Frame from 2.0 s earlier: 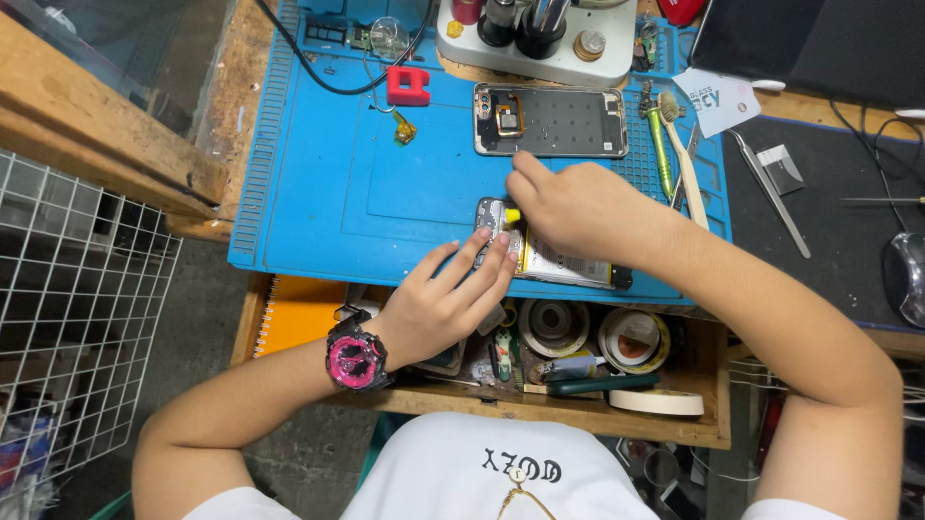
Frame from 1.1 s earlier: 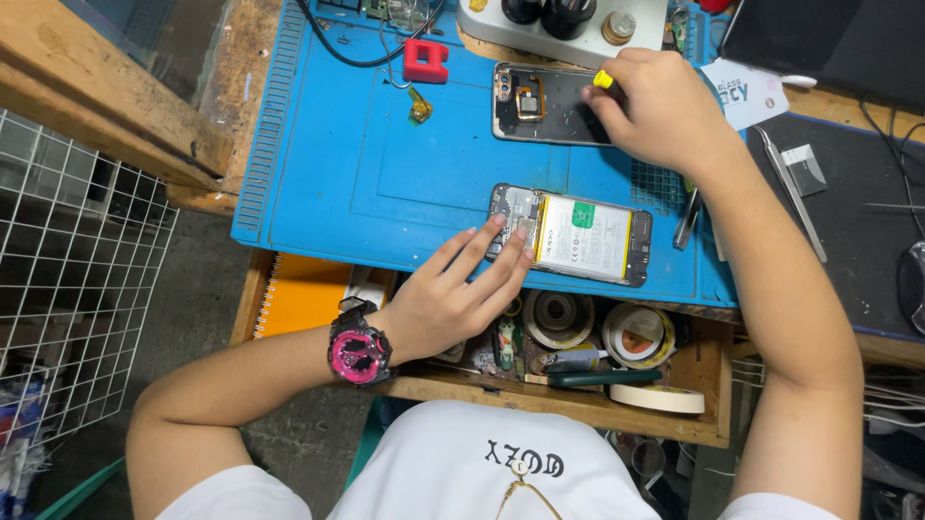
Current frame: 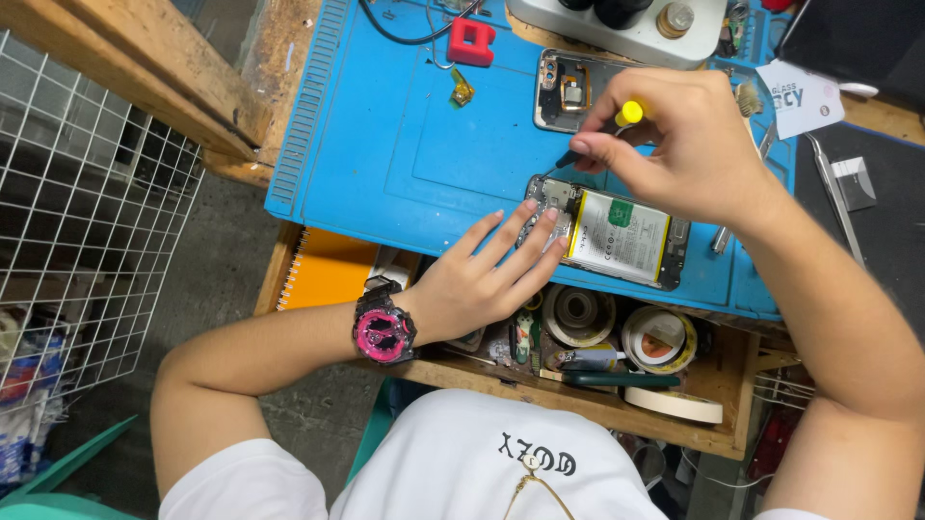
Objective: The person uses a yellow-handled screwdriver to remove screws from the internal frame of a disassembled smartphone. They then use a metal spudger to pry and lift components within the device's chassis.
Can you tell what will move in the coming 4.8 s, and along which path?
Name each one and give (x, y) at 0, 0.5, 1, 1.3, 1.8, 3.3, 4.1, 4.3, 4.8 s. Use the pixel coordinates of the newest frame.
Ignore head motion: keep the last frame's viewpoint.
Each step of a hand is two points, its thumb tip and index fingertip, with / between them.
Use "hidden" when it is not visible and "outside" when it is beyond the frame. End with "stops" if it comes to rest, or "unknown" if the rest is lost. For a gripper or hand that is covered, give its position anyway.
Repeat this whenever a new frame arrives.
black precision screwdriver with yellow cap: (594, 142) (551, 162) (558, 164) (557, 160) (553, 159) (552, 168) stops
right hand: (582, 136)/(594, 130) (577, 150)/(595, 145) (573, 157)/(614, 139) (578, 156)/(613, 135) (590, 152)/(568, 134) (586, 157)/(565, 159) (556, 172)/(563, 124) (562, 162)/(543, 125) (556, 155)/(546, 124)

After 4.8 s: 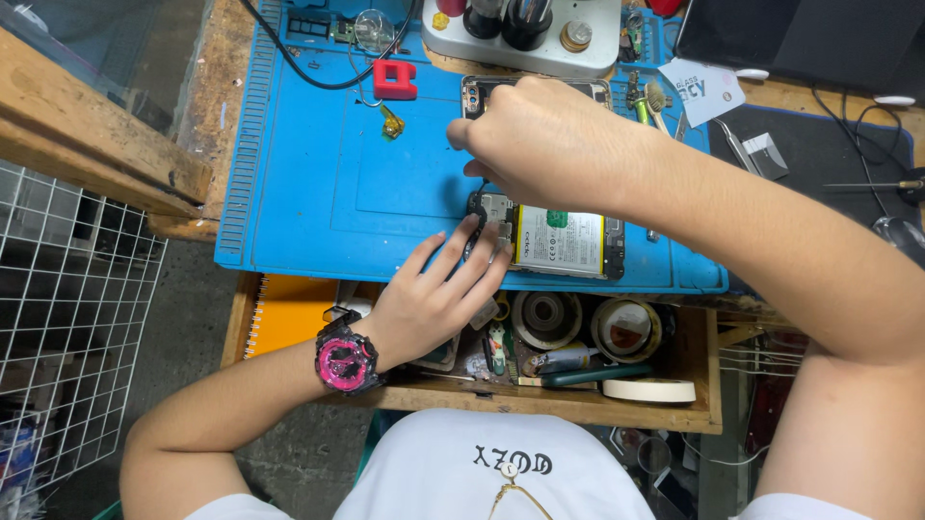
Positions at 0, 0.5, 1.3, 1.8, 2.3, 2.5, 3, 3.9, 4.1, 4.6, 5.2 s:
black precision screwdriver with yellow cap: (486, 181) (484, 180) (490, 173) (479, 182) (481, 175) (493, 174) (519, 183) (629, 188) (608, 203) (591, 203) (581, 220)
left hand: (479, 282)/(500, 246) (479, 281)/(500, 247) (477, 282)/(498, 247) (464, 240)/(461, 209) (459, 186)/(468, 168) (454, 196)/(456, 184) (457, 195)/(460, 189) (479, 104)/(484, 99) (479, 104)/(479, 102) (494, 115)/(488, 115) (492, 256)/(499, 206)
right hand: (482, 170)/(467, 143) (480, 174)/(482, 145) (503, 177)/(463, 158) (470, 172)/(457, 129) (492, 175)/(457, 151) (489, 185)/(450, 150) (515, 195)/(483, 159) (609, 196)/(678, 145) (589, 210)/(650, 165) (574, 215)/(627, 170) (564, 232)/(616, 195)

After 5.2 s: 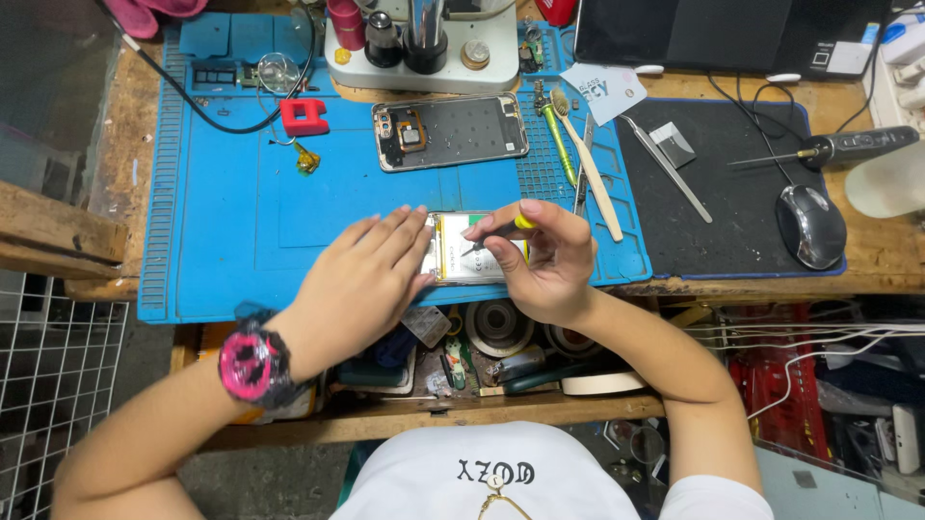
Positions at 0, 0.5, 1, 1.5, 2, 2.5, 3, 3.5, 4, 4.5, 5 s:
black precision screwdriver with yellow cap: (500, 231) (453, 221) (452, 228) (455, 240) (454, 248) (446, 256) (440, 259) (439, 266) (433, 267) (436, 254) (445, 252)
left hand: (431, 277)/(429, 229) (401, 294)/(401, 269) (396, 295)/(396, 277) (392, 295)/(395, 279) (398, 293)/(393, 275) (399, 295)/(394, 277) (403, 297)/(398, 277) stops
right hand: (490, 244)/(523, 204) (446, 232)/(469, 191) (448, 231)/(463, 194) (451, 244)/(468, 197) (449, 251)/(466, 209) (438, 262)/(453, 227) (433, 272)/(441, 239) (432, 291)/(437, 252) (442, 270)/(420, 243) (441, 263)/(430, 224) (445, 263)/(437, 220)

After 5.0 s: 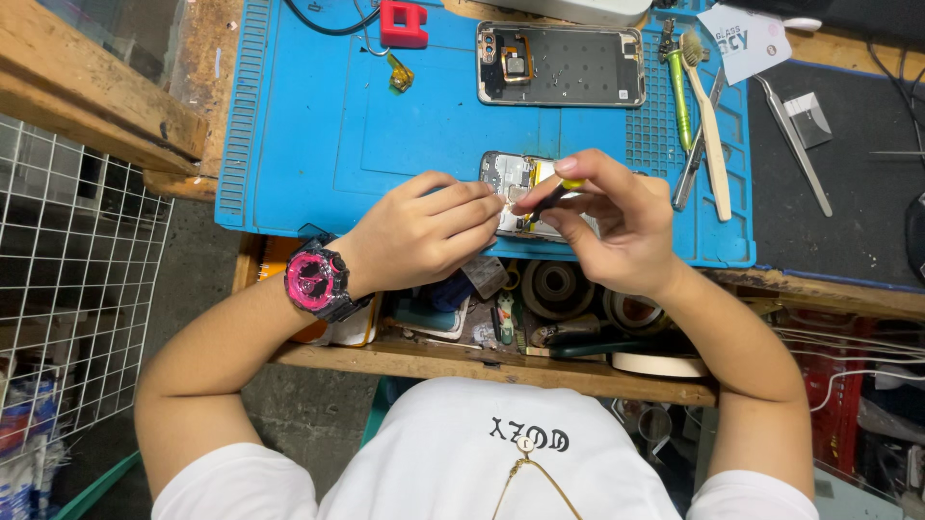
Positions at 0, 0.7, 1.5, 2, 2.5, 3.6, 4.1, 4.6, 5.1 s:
black precision screwdriver with yellow cap: (551, 201) (545, 219) (546, 207) (549, 205) (537, 212) (558, 211) (560, 202) (556, 189) (562, 180)
left hand: (487, 235)/(493, 221) (482, 237)/(495, 222) (489, 241)/(497, 221) (505, 239)/(515, 214) (515, 244)/(523, 214) (506, 239)/(505, 221) (505, 238)/(507, 217) (503, 235)/(509, 211) (495, 240)/(512, 206)
right hand: (544, 213)/(555, 163) (519, 240)/(553, 188) (531, 224)/(553, 179) (532, 219)/(550, 172) (525, 226)/(536, 182) (545, 229)/(588, 176) (547, 220)/(585, 169) (544, 204)/(577, 147) (549, 196)/(588, 131)

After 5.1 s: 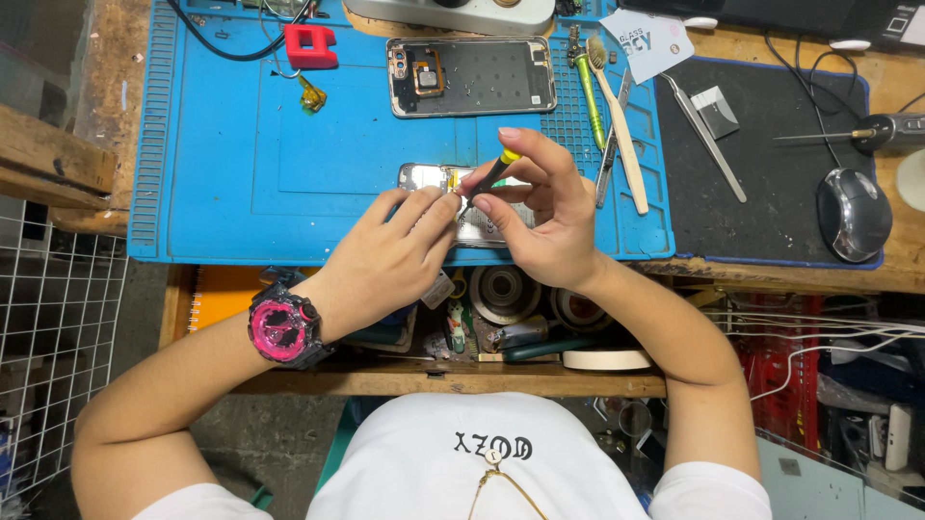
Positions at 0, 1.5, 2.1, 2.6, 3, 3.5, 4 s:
black precision screwdriver with yellow cap: (487, 182) (520, 169) (509, 199) (476, 214) (465, 213) (468, 206) (467, 202)
left hand: (435, 248)/(448, 212) (461, 70)/(479, 56) (450, 161)/(482, 127) (405, 246)/(443, 218) (401, 251)/(432, 224) (405, 253)/(428, 230) (405, 253)/(420, 235)
right hand: (479, 199)/(503, 132) (502, 189)/(549, 128) (491, 218)/(534, 174) (458, 233)/(491, 191) (455, 230)/(476, 181) (459, 224)/(484, 176) (462, 216)/(488, 162)

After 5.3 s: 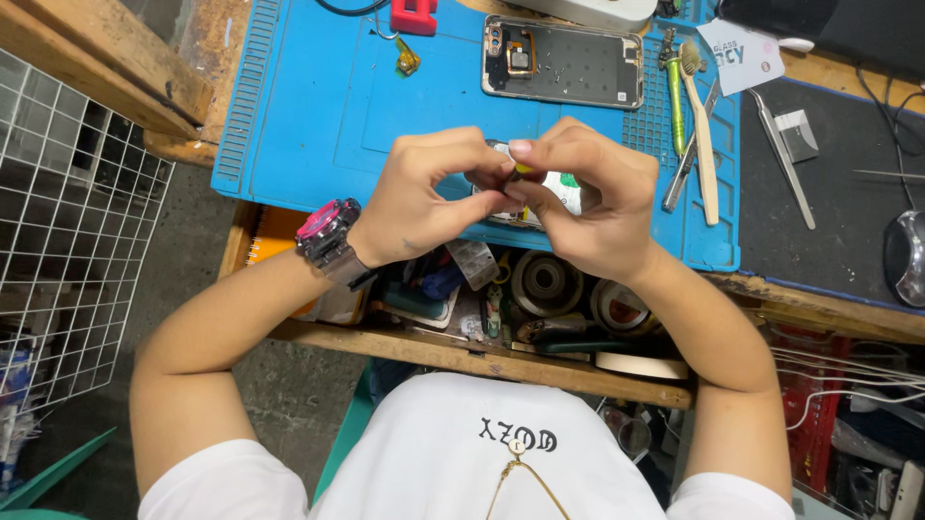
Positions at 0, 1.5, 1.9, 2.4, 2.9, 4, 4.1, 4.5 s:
black precision screwdriver with yellow cap: (515, 173) (497, 187) (501, 201) (498, 201) (502, 207) (726, 123) (776, 116) (784, 96)
left hand: (504, 198)/(515, 173) (487, 216)/(506, 168) (505, 217)/(496, 203) (489, 216)/(494, 200) (474, 223)/(504, 201) (517, 269)/(508, 252) (549, 169)/(543, 151) (590, 71)/(601, 66)
right hand: (512, 187)/(517, 153) (507, 196)/(503, 168) (494, 215)/(499, 186) (491, 222)/(500, 183) (500, 235)/(522, 191) (716, 136)/(839, 107) (759, 132)/(897, 112) (769, 93)/(896, 75)

